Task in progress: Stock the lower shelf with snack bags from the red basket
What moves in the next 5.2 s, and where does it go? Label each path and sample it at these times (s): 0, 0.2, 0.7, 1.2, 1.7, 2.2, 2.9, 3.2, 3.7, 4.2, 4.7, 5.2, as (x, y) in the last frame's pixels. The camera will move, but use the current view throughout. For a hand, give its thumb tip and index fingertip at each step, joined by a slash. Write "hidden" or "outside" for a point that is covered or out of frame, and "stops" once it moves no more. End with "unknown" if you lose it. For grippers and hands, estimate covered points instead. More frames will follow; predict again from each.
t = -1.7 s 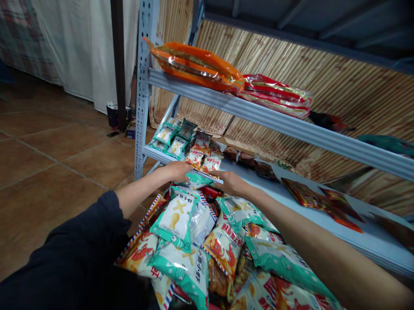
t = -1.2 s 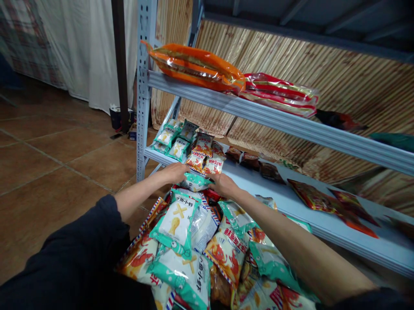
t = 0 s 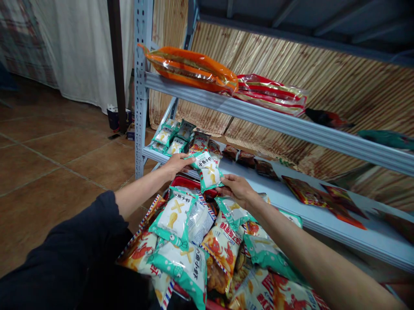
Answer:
teal and white snack bag: (208, 170) (209, 173) (209, 174) (215, 178) (213, 176) (210, 176) (209, 175) (210, 173) (210, 172) (208, 170) (203, 168) (204, 169)
left hand: (196, 160)/(194, 162) (197, 159)/(195, 159) (200, 159)/(197, 157) (207, 162)/(203, 162) (213, 174)/(209, 172) (209, 178)/(209, 170) (205, 176)/(207, 168) (204, 177)/(207, 165) (204, 176)/(206, 170) (203, 172)/(204, 169) (199, 169)/(199, 165) (200, 168)/(200, 165)
right hand: (220, 180)/(223, 179) (217, 184)/(222, 183) (220, 180)/(214, 174) (216, 172)/(212, 172) (216, 170)/(213, 170) (217, 165)/(212, 169) (220, 163)/(220, 163) (216, 158)/(216, 157) (217, 158)/(219, 160) (218, 154)/(218, 154) (220, 159)/(220, 160) (223, 157)/(223, 157)

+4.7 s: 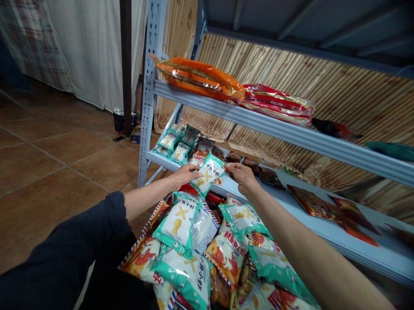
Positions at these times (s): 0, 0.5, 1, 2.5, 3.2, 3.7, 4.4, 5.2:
teal and white snack bag: (208, 175) (209, 176) (206, 166) (210, 168) (213, 166) (216, 166) (216, 164) (215, 162)
left hand: (204, 176)/(204, 171) (205, 175)/(205, 171) (203, 168)/(202, 166) (206, 168)/(205, 168) (209, 172)/(210, 168) (205, 182)/(212, 170) (207, 180)/(210, 173) (216, 168)/(213, 167)
right hand: (225, 166)/(225, 167) (227, 164)/(228, 165) (211, 179)/(211, 176) (211, 185)/(214, 176) (214, 184)/(217, 176) (216, 184)/(220, 177) (218, 185)/(220, 176) (223, 182)/(219, 174)

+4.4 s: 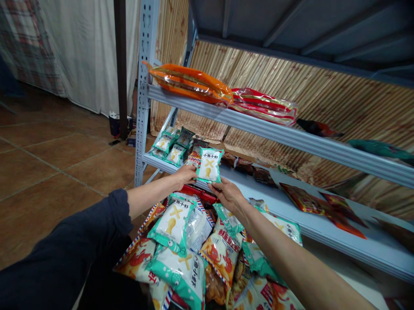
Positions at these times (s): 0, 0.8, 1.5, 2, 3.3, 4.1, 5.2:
teal and white snack bag: (209, 164) (208, 162) (197, 165) (201, 167) (201, 170) (202, 172) (200, 169)
left hand: (200, 180)/(204, 173) (208, 168)/(206, 167) (197, 159)/(199, 162) (198, 160)/(200, 162) (191, 154)/(190, 157) (190, 155)/(188, 156) (185, 155)/(184, 155)
right hand: (212, 184)/(213, 175) (216, 181)/(213, 174) (211, 187)/(204, 177) (214, 175)/(215, 177) (210, 182)/(215, 184) (212, 182)/(218, 183) (210, 177)/(216, 178)

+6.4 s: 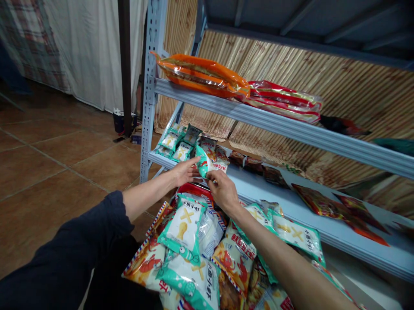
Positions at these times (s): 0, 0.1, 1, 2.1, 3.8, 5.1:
teal and white snack bag: (204, 163) (202, 164) (194, 167) (193, 159) (181, 142) (188, 146)
dark teal snack bag: (192, 135) (192, 135) (192, 135) (192, 135) (195, 133) (202, 127)
left hand: (200, 158)/(201, 165) (201, 159)/(202, 165) (194, 163)/(195, 165) (191, 164)/(188, 157) (182, 148)/(174, 136) (188, 150)/(185, 136)
right hand: (210, 181)/(207, 180) (208, 182)/(203, 181) (197, 176)/(200, 172) (193, 161)/(194, 159) (195, 135)/(196, 132) (204, 133)/(205, 124)

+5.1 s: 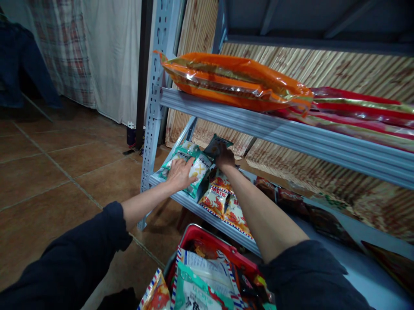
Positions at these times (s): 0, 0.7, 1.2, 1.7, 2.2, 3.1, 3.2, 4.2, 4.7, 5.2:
dark teal snack bag: (217, 147) (214, 149) (210, 150) (207, 152) stops
left hand: (197, 179)/(194, 159) (207, 177)/(198, 163) (204, 175)/(195, 161) (203, 173)/(194, 158) (202, 173)/(195, 157) (198, 172)/(193, 157) (199, 172)/(193, 158) (198, 173)/(191, 171) (200, 180)/(196, 160) (200, 175)/(198, 162)
right hand: (220, 155)/(221, 144) (215, 154)/(217, 145) (212, 155)/(214, 147) (210, 158)/(209, 151) (199, 155)/(201, 152) (201, 156)/(200, 153) (200, 155)/(200, 153) (201, 163)/(202, 162) (201, 151)/(200, 153) (203, 156)/(202, 155)

